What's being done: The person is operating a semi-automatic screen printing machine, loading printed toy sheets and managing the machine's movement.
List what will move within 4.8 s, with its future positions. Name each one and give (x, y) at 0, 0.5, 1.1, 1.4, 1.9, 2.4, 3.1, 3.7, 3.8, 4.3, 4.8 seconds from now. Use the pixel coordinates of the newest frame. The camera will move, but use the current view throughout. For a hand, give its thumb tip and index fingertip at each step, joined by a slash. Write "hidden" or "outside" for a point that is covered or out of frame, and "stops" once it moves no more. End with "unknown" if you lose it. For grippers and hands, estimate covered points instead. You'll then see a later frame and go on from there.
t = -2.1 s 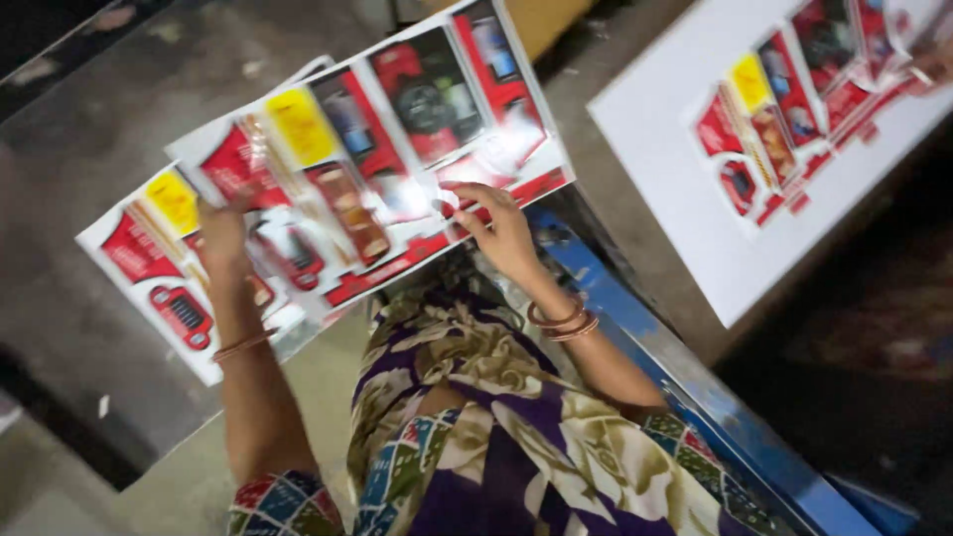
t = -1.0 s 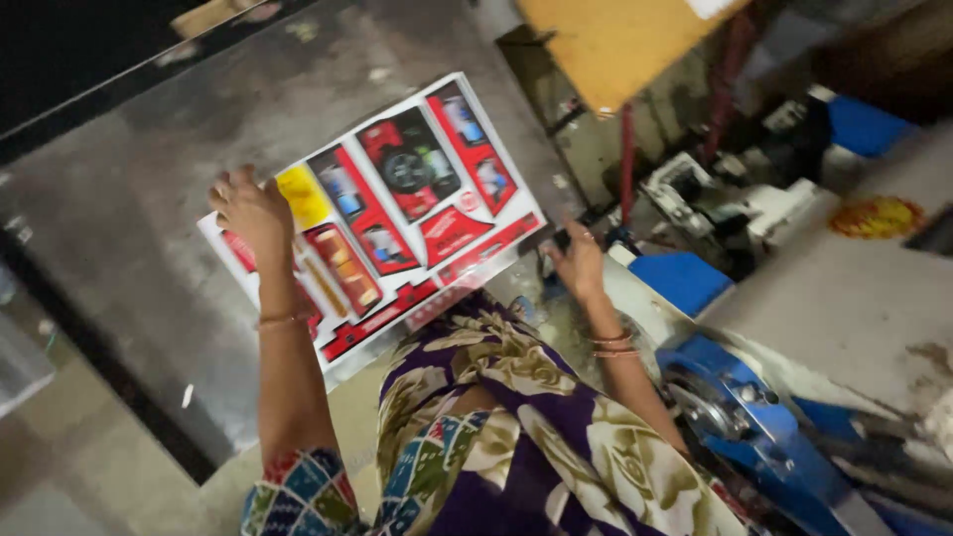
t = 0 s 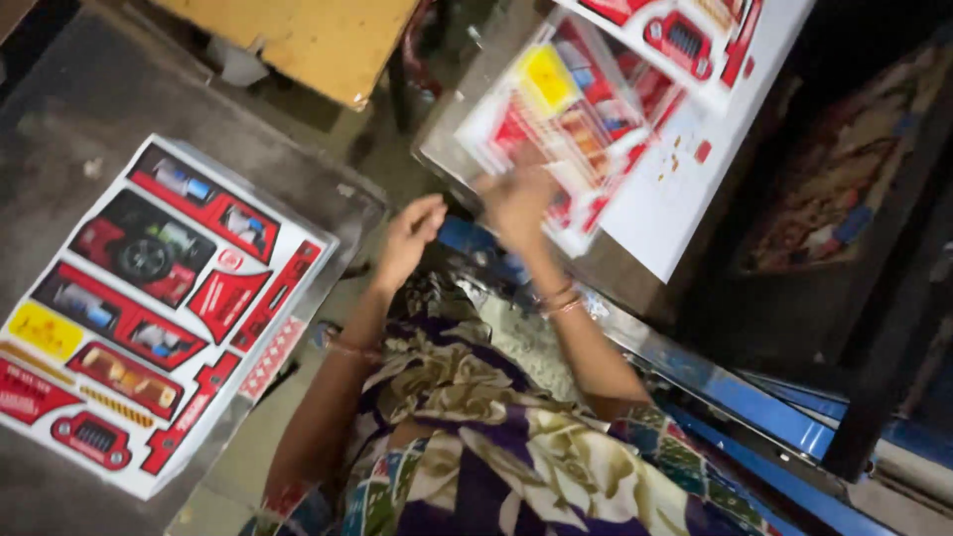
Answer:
red toy car sticker sheet: (593, 104) (122, 309) (150, 325) (141, 341) (141, 341) (141, 341) hidden hidden hidden hidden hidden
red toy car sticker sheet: (685, 22) (685, 22) hidden hidden hidden (676, 120) (113, 371) (147, 349) (133, 361) (134, 384) (134, 384)
red toy car sticker sheet: hidden hidden hidden hidden hidden hidden (593, 151) hidden hidden hidden (709, 133)
left hand: (431, 218)/(432, 201) (15, 375)/outside (20, 363)/(20, 364) outside (318, 242)/(304, 221) (444, 242)/(442, 226) (19, 429)/(7, 419) (12, 366)/(17, 361) outside (338, 274)/(325, 254) (436, 278)/(438, 262)
right hand: (486, 183)/(533, 149) (290, 297)/(284, 269) (331, 284)/(315, 228) (339, 281)/(333, 242) (675, 280)/(673, 286) (573, 182)/(611, 165) (276, 356)/(257, 315) (344, 293)/(340, 237) (342, 298)/(336, 245) (581, 298)/(573, 300) (649, 183)/(669, 180)

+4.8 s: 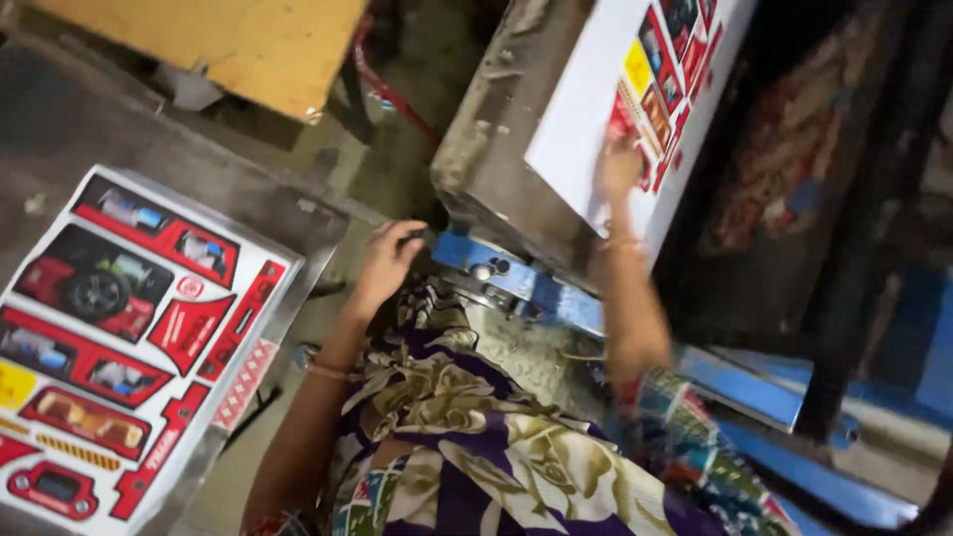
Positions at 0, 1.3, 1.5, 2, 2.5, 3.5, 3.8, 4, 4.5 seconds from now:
red toy car sticker sheet: (667, 77) (162, 354) (148, 361) (119, 388) (119, 388) hidden hidden hidden hidden
red toy car sticker sheet: hidden hidden hidden hidden (644, 117) (31, 468) (68, 431) (62, 450) (62, 450)
left hand: (413, 239)/(413, 223) (24, 392)/(30, 392) outside (295, 288)/(281, 267) (400, 278)/(400, 264) outside outside/(1, 425) outside (277, 302)/(263, 286)
right hand: (615, 139)/(634, 136) (322, 307)/(310, 247) (319, 311)/(309, 254) (587, 269)/(587, 277) (596, 179)/(613, 169) (318, 352)/(288, 292) (320, 309)/(311, 257) (326, 317)/(318, 264) (643, 269)/(627, 262)

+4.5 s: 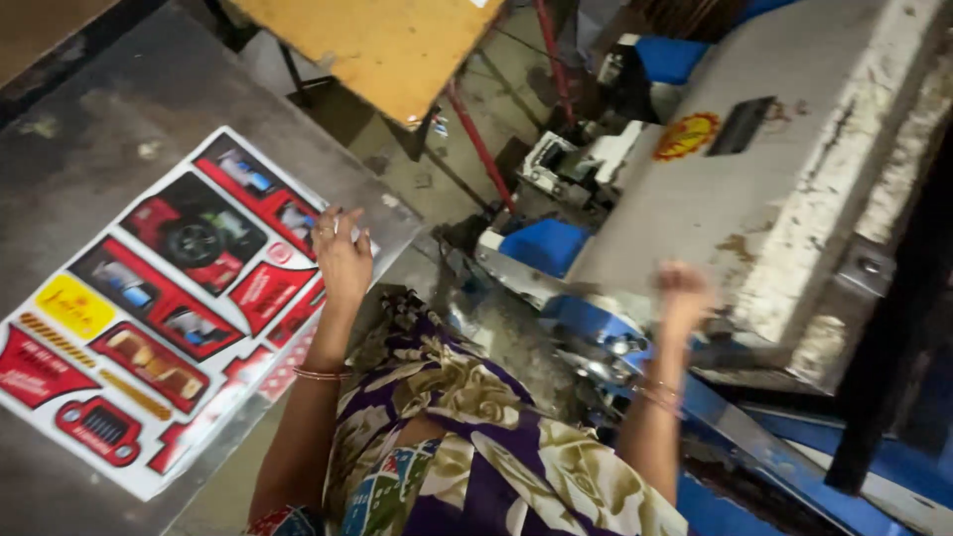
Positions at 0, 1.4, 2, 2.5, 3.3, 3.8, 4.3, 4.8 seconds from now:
red toy car sticker sheet: hidden (129, 310) (172, 317) (172, 317) (172, 317) hidden hidden hidden
red toy car sticker sheet: hidden hidden hidden hidden (400, 243) (141, 366) (169, 344) (143, 347)
left hand: (364, 232)/(356, 212) (18, 362)/outside (47, 302)/(29, 293) (414, 253)/(407, 228) (306, 268)/(303, 255) (32, 407)/(19, 402) (40, 325)/(48, 327) (269, 269)/(251, 254)
right hand: (704, 281)/(689, 272) (338, 296)/(336, 237) (392, 279)/(396, 244) (775, 322)/(771, 318) (392, 296)/(394, 265) (306, 349)/(293, 304) (387, 290)/(382, 240) (518, 286)/(512, 281)

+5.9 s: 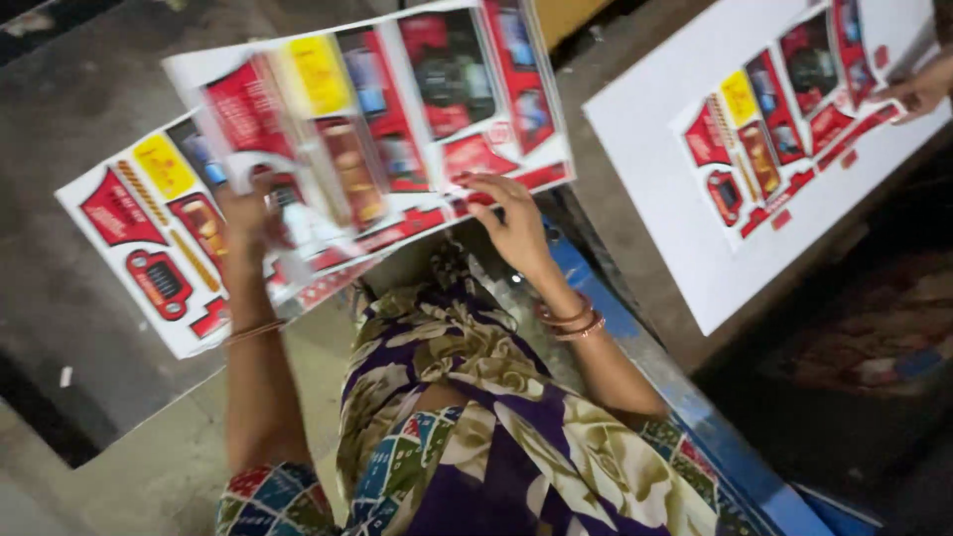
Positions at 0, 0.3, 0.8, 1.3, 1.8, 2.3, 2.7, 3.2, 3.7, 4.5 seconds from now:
red toy car sticker sheet: (384, 137) (275, 210) (313, 203) (267, 220) (267, 220) (267, 220) hidden hidden hidden hidden
red toy car sticker sheet: (786, 119) (786, 119) (786, 119) (786, 119) (786, 119) (603, 173) (269, 251) (313, 237) (315, 255) (315, 255)
red toy car sticker sheet: hidden hidden hidden hidden hidden (841, 176) (841, 176) hidden hidden (842, 232)
left hand: (285, 191)/(280, 192) (158, 263)/(156, 270) (151, 196)/(150, 179) (302, 183)/(285, 162) (516, 224)/(524, 205) (458, 192)/(457, 201) (141, 288)/(132, 285) (152, 221)/(150, 211) (264, 181)/(235, 165) (589, 276)/(591, 262)
right hand: (467, 207)/(469, 182) (383, 261)/(385, 217) (454, 221)/(471, 176) (514, 282)/(521, 266) outside/(950, 352) (512, 269)/(541, 226) (391, 292)/(388, 264) (459, 259)/(478, 200) (513, 265)/(531, 238) (690, 248)/(735, 246)

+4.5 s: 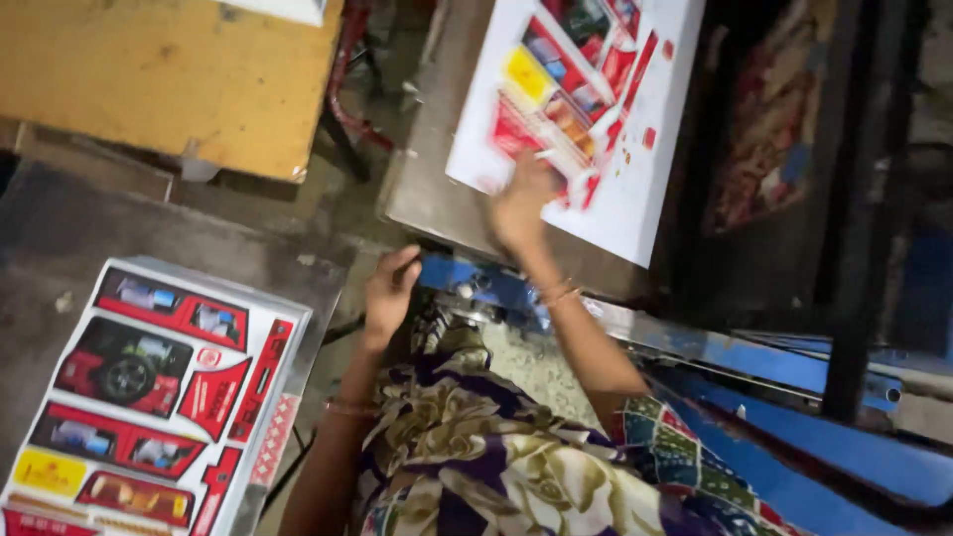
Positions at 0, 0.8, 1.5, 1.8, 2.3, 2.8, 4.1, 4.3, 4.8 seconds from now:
red toy car sticker sheet: (573, 86) (121, 458) stops
left hand: (414, 264)/(411, 250) (49, 530)/outside (41, 494)/(0, 505) (40, 495)/outside (44, 489)/(1, 499) (47, 481)/(6, 492) (102, 494)/(69, 459) (131, 488)/(78, 435) outside/(73, 445)
right hand: (489, 179)/(527, 150) (282, 392)/(257, 341) (223, 450)/(183, 395) (128, 507)/(69, 477) (193, 305)/(187, 257) (250, 351)/(238, 310) (194, 462)/(184, 390) (112, 514)/(73, 429) outside/(101, 428)

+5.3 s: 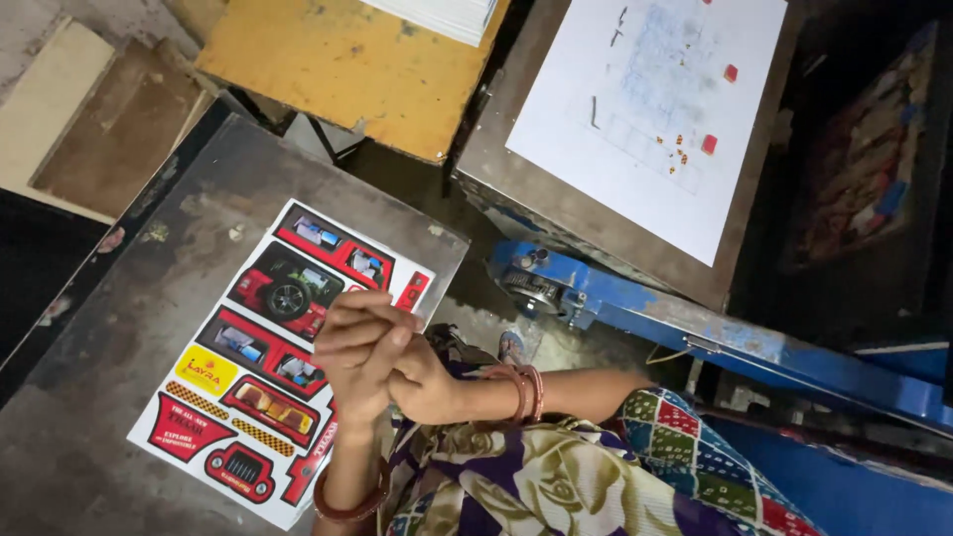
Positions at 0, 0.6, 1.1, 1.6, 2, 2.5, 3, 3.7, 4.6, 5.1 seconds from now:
left hand: (403, 327)/(384, 300) (356, 340)/(395, 336) (457, 387)/(435, 379) (393, 399)/(392, 395) (456, 434)/(451, 439) (462, 422)/(454, 427) (433, 422)/(433, 423) (317, 527)/(328, 533) (178, 359)/(166, 368) (185, 348)/(170, 356)
right hand: (367, 370)/(336, 348) (369, 452)/(343, 432) (358, 364)/(355, 418) (357, 324)/(349, 302) (370, 341)/(350, 311) (356, 347)/(336, 317) (324, 356)/(302, 327) (386, 283)/(387, 250) (395, 248)/(416, 226) (405, 246)/(425, 223)

